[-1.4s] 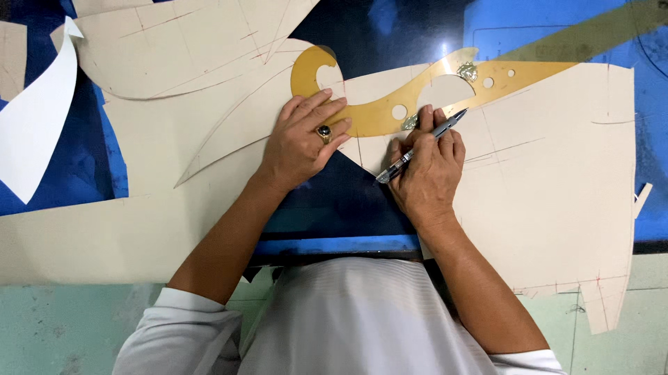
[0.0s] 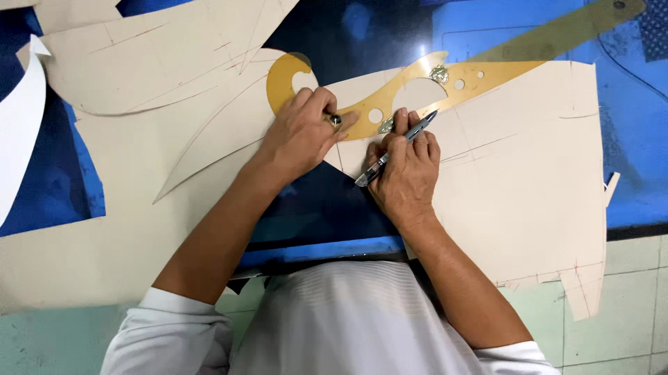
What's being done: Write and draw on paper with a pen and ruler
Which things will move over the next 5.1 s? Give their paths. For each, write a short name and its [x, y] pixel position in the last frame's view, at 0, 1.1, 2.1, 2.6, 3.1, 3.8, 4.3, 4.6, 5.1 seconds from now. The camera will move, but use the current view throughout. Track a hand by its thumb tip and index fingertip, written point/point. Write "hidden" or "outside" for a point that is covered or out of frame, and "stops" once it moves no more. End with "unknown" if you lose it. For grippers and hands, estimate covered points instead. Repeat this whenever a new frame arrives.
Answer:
black and silver pen: [396, 149] [393, 161] [405, 167] [486, 131] [433, 150] [475, 141] [363, 178] [354, 173] [605, 147]
left hand: [347, 133]/[329, 135] [344, 137]/[349, 125] [339, 134]/[349, 126] [337, 131]/[344, 125] [336, 131]/[345, 121] [337, 129]/[347, 116] [337, 135]/[348, 121] [340, 131]/[347, 120] [337, 131]/[363, 112]
right hand: [373, 142]/[387, 148] [363, 150]/[362, 136] [378, 148]/[379, 142] [446, 118]/[446, 122] [444, 121]/[442, 122] [446, 120]/[448, 120] [356, 156]/[361, 151] [335, 155]/[342, 151] [594, 115]/[603, 104]

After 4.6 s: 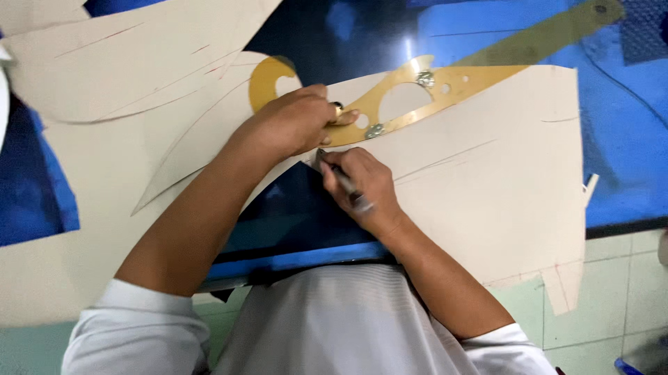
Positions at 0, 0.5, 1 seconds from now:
black and silver pen: [344, 182] [588, 156] [529, 173]
left hand: [329, 138]/[335, 127] [326, 139]/[352, 119] [345, 143]/[337, 116]
right hand: [325, 164]/[331, 160] [579, 125]/[587, 113] [520, 158]/[539, 146]

